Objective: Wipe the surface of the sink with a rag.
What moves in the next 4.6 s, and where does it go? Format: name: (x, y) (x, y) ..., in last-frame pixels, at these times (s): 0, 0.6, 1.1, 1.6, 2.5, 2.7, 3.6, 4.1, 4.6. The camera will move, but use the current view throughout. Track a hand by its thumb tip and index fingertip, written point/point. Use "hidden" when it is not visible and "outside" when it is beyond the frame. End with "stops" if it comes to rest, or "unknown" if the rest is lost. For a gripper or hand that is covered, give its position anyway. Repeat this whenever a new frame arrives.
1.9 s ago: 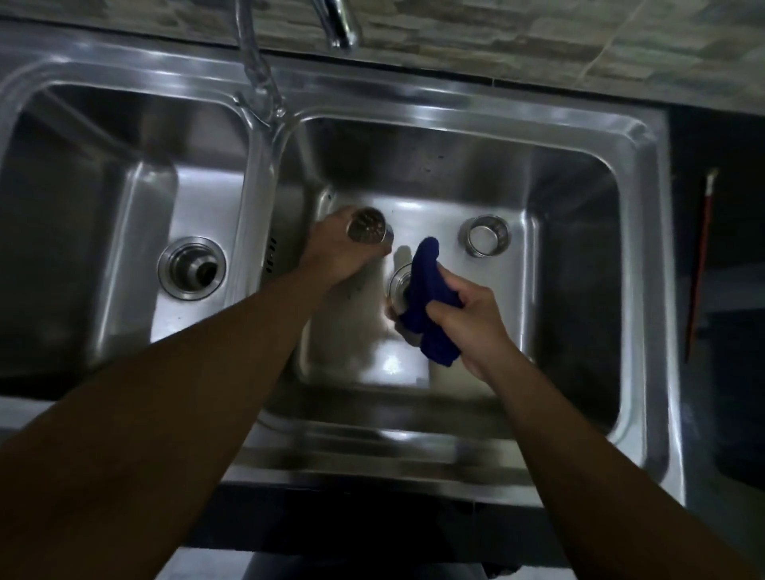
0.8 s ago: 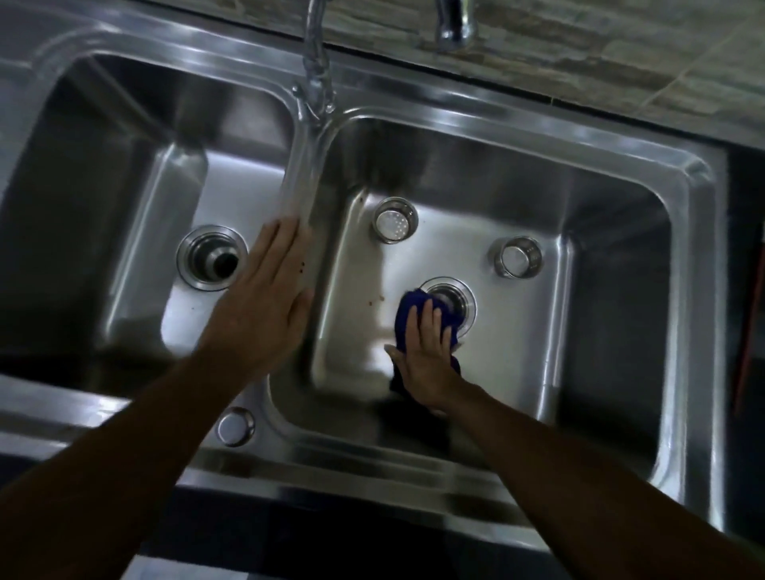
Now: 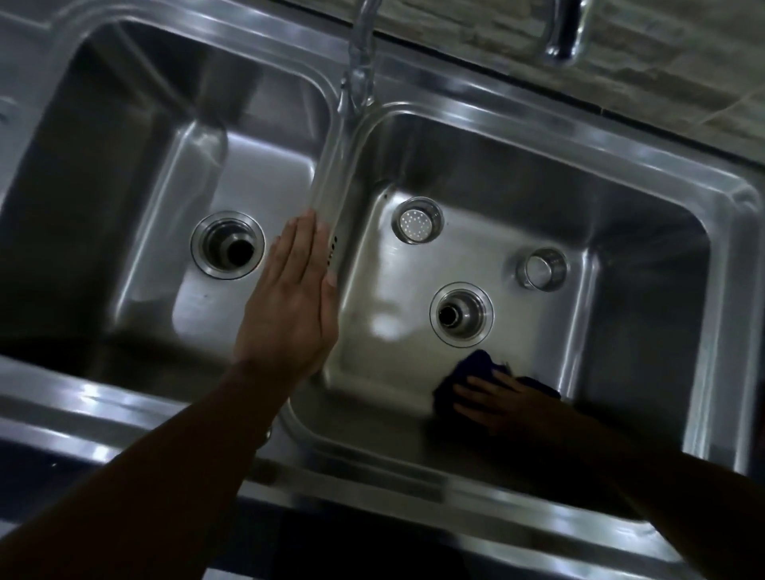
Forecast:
blue rag: (480, 385) (370, 342) (526, 364) (409, 342) (595, 433) (636, 446) outside (733, 492) (724, 486)
left hand: (326, 272)/(317, 225) (325, 270)/(318, 223) (325, 271)/(318, 222) (334, 284)/(317, 227) (707, 528)/(691, 491) outside outside outside outside
right hand: (492, 432)/(460, 394) (370, 388)/(338, 359) (501, 404)/(501, 350) (398, 355)/(388, 328) (666, 529)/(728, 465) outside outside outside outside

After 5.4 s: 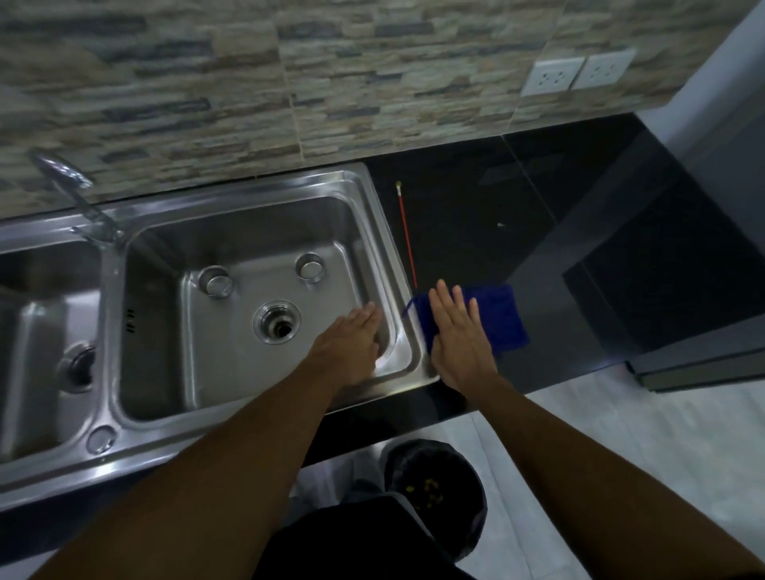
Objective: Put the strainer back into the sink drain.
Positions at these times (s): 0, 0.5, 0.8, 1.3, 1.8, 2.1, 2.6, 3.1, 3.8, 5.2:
metal strainer basket: (215, 282) (215, 282) (215, 282) (215, 282) (215, 282) (215, 282) (215, 282) (215, 282) (212, 284) (61, 361)
metal strainer basket: (310, 267) (310, 267) (310, 267) (310, 267) (301, 268) (274, 315) (272, 322) (275, 323) (268, 323) (268, 323)
left hand: (372, 339)/(377, 303) (221, 313)/(222, 285) (160, 328)/(160, 300) (136, 319)/(135, 295) (135, 318)/(135, 296) (134, 319)/(134, 297) (135, 320)/(137, 298) (135, 321)/(136, 297) (133, 319)/(131, 295) outside
right hand: (437, 333)/(437, 287) (296, 306)/(298, 271) (287, 306)/(286, 273) (293, 281)/(302, 251) (278, 281)/(301, 253) (264, 333)/(273, 297) (266, 333)/(272, 302) (275, 335)/(279, 313) (205, 303)/(209, 270) (46, 383)/(47, 337)

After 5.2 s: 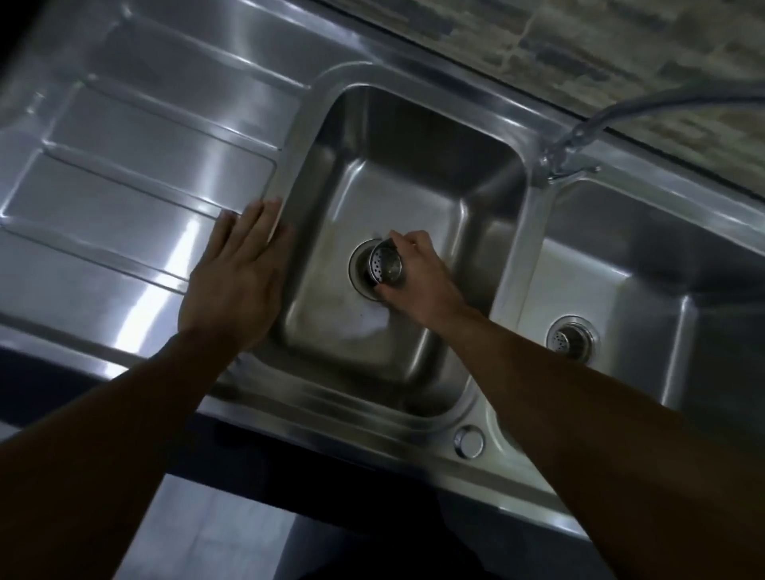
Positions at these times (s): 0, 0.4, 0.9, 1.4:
left hand: (283, 264)/(286, 224) (283, 258)/(281, 209) stops
right hand: (377, 290)/(394, 232) (372, 291)/(382, 241) (374, 293)/(381, 248) (375, 291)/(380, 252)

